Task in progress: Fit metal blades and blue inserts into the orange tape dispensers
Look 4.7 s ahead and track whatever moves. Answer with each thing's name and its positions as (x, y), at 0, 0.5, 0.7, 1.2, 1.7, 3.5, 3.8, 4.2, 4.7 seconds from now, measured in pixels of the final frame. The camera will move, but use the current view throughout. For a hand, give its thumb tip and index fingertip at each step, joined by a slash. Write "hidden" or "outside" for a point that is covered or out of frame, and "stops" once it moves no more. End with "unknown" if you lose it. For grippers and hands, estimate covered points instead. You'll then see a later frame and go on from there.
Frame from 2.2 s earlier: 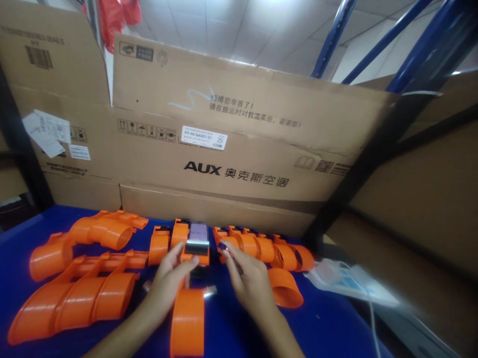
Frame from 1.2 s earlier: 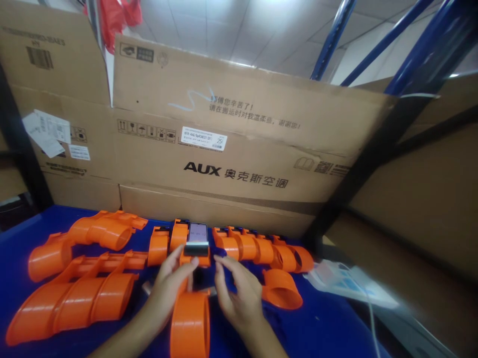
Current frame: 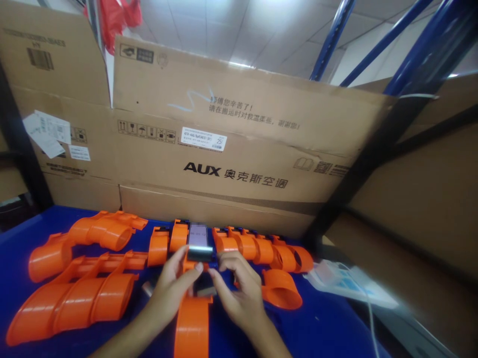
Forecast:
orange tape dispenser: (193, 315) (189, 316) (190, 317) (189, 318) (199, 322) (176, 292) (201, 301) (199, 291) (212, 272)
small blue insert: (214, 264) (212, 267) (212, 267) (217, 267) (218, 271) hidden (186, 248) (179, 244) (191, 256)
blue side insert: hidden hidden hidden hidden hidden (223, 271) (216, 264) (212, 253) (223, 255)
left hand: (202, 261)/(200, 248) (204, 263)/(202, 248) (204, 264)/(203, 250) (205, 264)/(207, 248) (216, 285)/(215, 251) (171, 236)/(181, 242) (191, 248)/(197, 242) (183, 240)/(203, 241) (195, 252)/(190, 237)
right hand: (216, 269)/(221, 276) (213, 273)/(219, 281) (214, 273)/(220, 282) (222, 273)/(226, 281) (225, 262)/(218, 251) (209, 261)/(215, 276) (221, 251)/(229, 264) (217, 256)/(213, 240) (222, 263)/(220, 242)

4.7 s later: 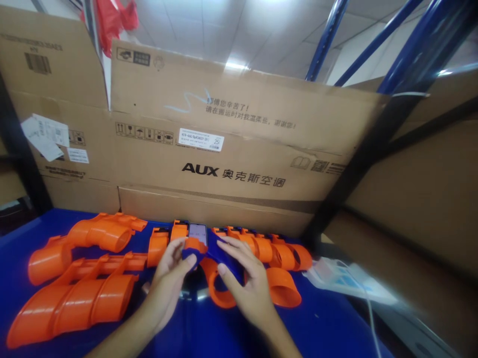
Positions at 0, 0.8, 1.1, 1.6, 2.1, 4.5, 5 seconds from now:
orange tape dispenser: (211, 271) (209, 266) (201, 259) (204, 249) (202, 248) (144, 229) (143, 237)
blue side insert: (222, 254) (219, 256) (215, 265) (209, 264) (207, 263) hidden hidden
left hand: (194, 251)/(189, 237) (195, 260)/(189, 233) (195, 262)/(191, 234) (197, 258)/(188, 242) (197, 256)/(187, 238) (155, 225)/(141, 215) unknown
right hand: (220, 262)/(219, 241) (219, 270)/(220, 237) (213, 280)/(215, 244) (214, 275)/(211, 249) (214, 275)/(212, 247) (260, 242)/(223, 253) (256, 240)/(223, 254)

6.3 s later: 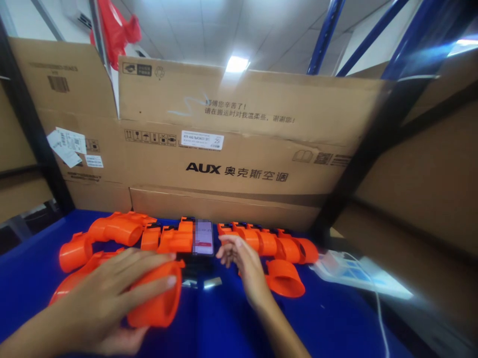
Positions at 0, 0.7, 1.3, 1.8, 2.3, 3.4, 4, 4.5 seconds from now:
orange tape dispenser: (160, 281) (221, 278) (185, 268) (189, 276) (193, 282) (192, 293) (201, 287) (198, 286)
metal blade: (212, 282) (210, 281) (209, 280) (213, 245) (225, 240) (225, 244) (219, 237) (216, 234)
left hand: (138, 303)/(169, 274) (223, 254)/(228, 251) (189, 233)/(191, 246) (195, 237)/(193, 248) (199, 242)/(197, 251) (203, 246)/(204, 259) (203, 246)/(201, 258) (202, 244)/(205, 251)
right hand: (236, 238)/(222, 236) (234, 234)/(230, 248) (217, 280)/(213, 282) (221, 248)/(219, 253) (227, 240)/(232, 251) (225, 247)/(224, 252) (232, 239)/(232, 240) (229, 243)/(226, 241)

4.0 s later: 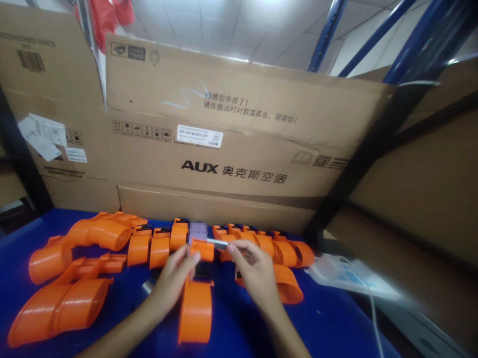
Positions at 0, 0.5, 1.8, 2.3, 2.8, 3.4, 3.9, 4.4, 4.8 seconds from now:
orange tape dispenser: (196, 298) (193, 298) (182, 283) (199, 301) (204, 309) (192, 300) (192, 301) (192, 302) (192, 306)
metal blade: (217, 243) (214, 241) (191, 229) (204, 241) hidden hidden hidden hidden hidden
black plastic blade guard: hidden hidden (210, 281) (223, 250) (212, 254) (194, 245) stops
left hand: (199, 252)/(197, 264) (198, 250)/(201, 257) (183, 239)/(177, 258) (201, 254)/(200, 263) (209, 267)/(211, 262) (196, 253)/(188, 267) (197, 254)/(189, 265) (198, 254)/(191, 264) (197, 261)/(195, 264)
right hand: (230, 244)/(230, 245) (228, 250)/(224, 246) (210, 283)/(209, 280) (224, 255)/(224, 249) (218, 262)/(213, 249) (221, 268)/(216, 254) (219, 269)/(217, 258) (222, 274)/(219, 261) (218, 280)/(219, 270)

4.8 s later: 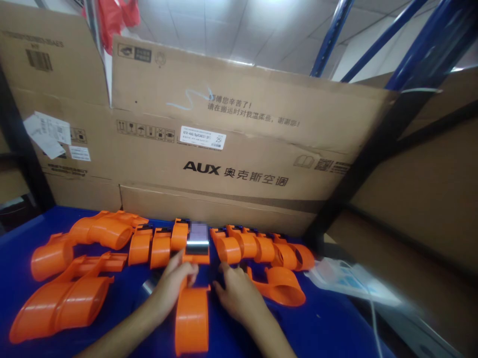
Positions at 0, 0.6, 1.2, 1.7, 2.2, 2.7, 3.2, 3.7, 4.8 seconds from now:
orange tape dispenser: (192, 306) (192, 310) (194, 313) (195, 312) (195, 312) (195, 313) (192, 315) (204, 321) (176, 285)
black plastic blade guard: (197, 248) (198, 254) (199, 255) (198, 254) (199, 254) (200, 255) (203, 259) (205, 264) hidden
small blue insert: hidden (226, 260) (219, 256) (217, 256) (214, 262) (211, 265) (214, 269) (216, 273) hidden
left hand: (198, 262)/(196, 264) (204, 261)/(202, 251) (205, 261)/(203, 251) (203, 259)/(202, 250) (204, 260)/(203, 250) (205, 262)/(207, 253) (208, 266)/(207, 249) (216, 285)/(220, 256) (166, 230)/(186, 250)
right hand: (218, 281)/(219, 271) (217, 261)/(218, 248) (225, 251)/(224, 246) (217, 259)/(224, 260) (212, 268)/(220, 267) (211, 270)/(216, 275) (217, 272)/(223, 275) (220, 260)/(216, 255) (188, 299)/(188, 300)

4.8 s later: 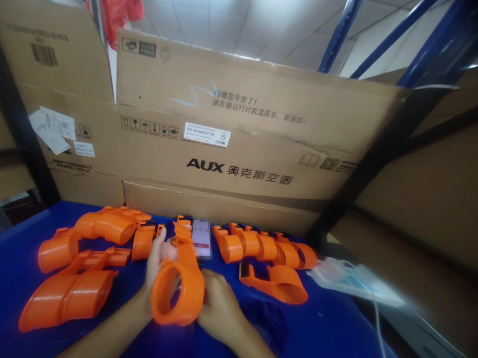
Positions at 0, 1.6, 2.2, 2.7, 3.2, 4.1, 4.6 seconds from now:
orange tape dispenser: (179, 280) (209, 296) (217, 274) (212, 268) (211, 247) (234, 254) (229, 260)
black plastic blade guard: hidden hidden hidden hidden hidden (245, 216) (233, 218)
blue side insert: hidden (215, 252) (225, 254) (223, 255) (215, 262) (252, 236) (233, 228)
left hand: (169, 226)/(190, 247) (195, 250)/(201, 242) (202, 251)/(198, 236) (197, 254)/(196, 232) (203, 257)/(195, 236) (216, 280)/(209, 234) (221, 297)/(216, 240)
right hand: (191, 295)/(191, 296) (219, 259)/(213, 244) (223, 262)/(222, 243) (221, 267)/(222, 241) (212, 273)/(218, 244) (253, 251)/(244, 236) (238, 246)/(230, 253)

